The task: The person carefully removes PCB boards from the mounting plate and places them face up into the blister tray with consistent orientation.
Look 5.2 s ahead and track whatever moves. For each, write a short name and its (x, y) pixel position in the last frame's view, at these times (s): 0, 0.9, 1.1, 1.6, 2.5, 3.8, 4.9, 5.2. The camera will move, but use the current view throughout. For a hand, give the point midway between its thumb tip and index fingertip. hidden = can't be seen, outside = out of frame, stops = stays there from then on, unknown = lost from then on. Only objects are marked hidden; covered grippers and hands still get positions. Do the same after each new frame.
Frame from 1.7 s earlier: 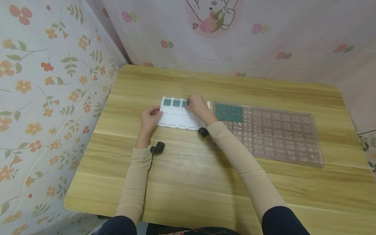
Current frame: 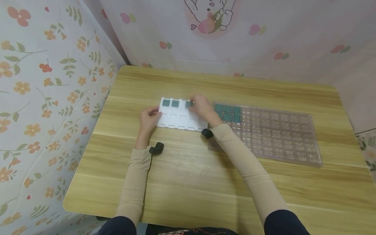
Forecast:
small green square PCB: (189, 104) (196, 105) (197, 106) (201, 108) (208, 112) (218, 119) (224, 123) (227, 124)
right hand: (192, 105) (199, 106) (200, 106) (204, 108) (211, 113) (220, 120) (228, 125) (230, 126)

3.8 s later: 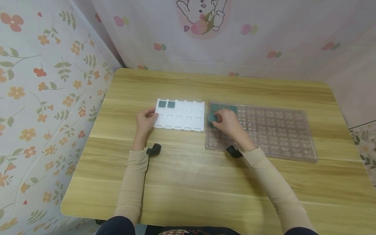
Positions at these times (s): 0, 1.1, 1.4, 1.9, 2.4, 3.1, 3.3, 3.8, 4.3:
small green square PCB: (213, 118) (220, 122) (222, 123) stops
right hand: (216, 119) (224, 124) (225, 125) (227, 126) (228, 126) (227, 126) (227, 126) (226, 124) (225, 123)

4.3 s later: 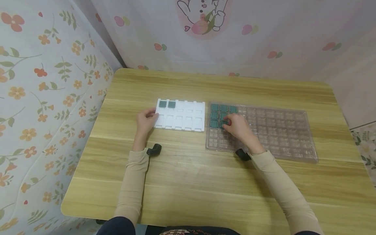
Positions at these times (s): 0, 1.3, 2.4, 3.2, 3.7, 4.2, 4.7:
right hand: (225, 123) (216, 118) (211, 113) (203, 110) (199, 110) (194, 110) (190, 110)

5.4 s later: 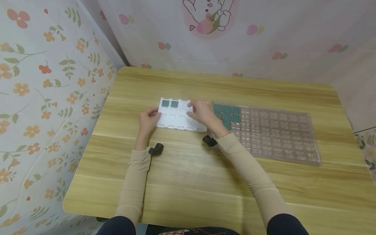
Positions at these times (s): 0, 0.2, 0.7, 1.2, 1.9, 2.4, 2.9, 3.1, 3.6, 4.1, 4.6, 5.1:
right hand: (189, 110) (188, 109) (185, 109) (183, 107) (180, 103) (178, 104) (177, 104) (178, 105) (178, 105) (180, 104) (181, 103) (183, 103)

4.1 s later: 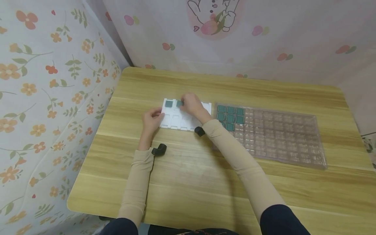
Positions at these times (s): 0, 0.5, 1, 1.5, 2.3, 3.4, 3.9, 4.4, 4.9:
small green square PCB: (180, 104) (181, 103) (184, 104) (187, 105) (191, 108) (202, 112) (205, 114) (208, 117) (212, 118)
right hand: (183, 105) (185, 104) (187, 104) (190, 106) (194, 109) (206, 113) (208, 114) (212, 118) (216, 119)

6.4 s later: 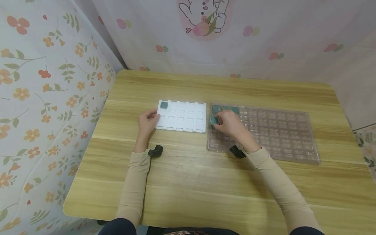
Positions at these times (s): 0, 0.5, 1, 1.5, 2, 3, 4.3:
small green square PCB: (214, 121) (218, 122) (220, 123) (223, 124) (227, 126) (234, 126) (235, 126)
right hand: (217, 122) (221, 124) (224, 125) (227, 126) (231, 127) (238, 127) (239, 127)

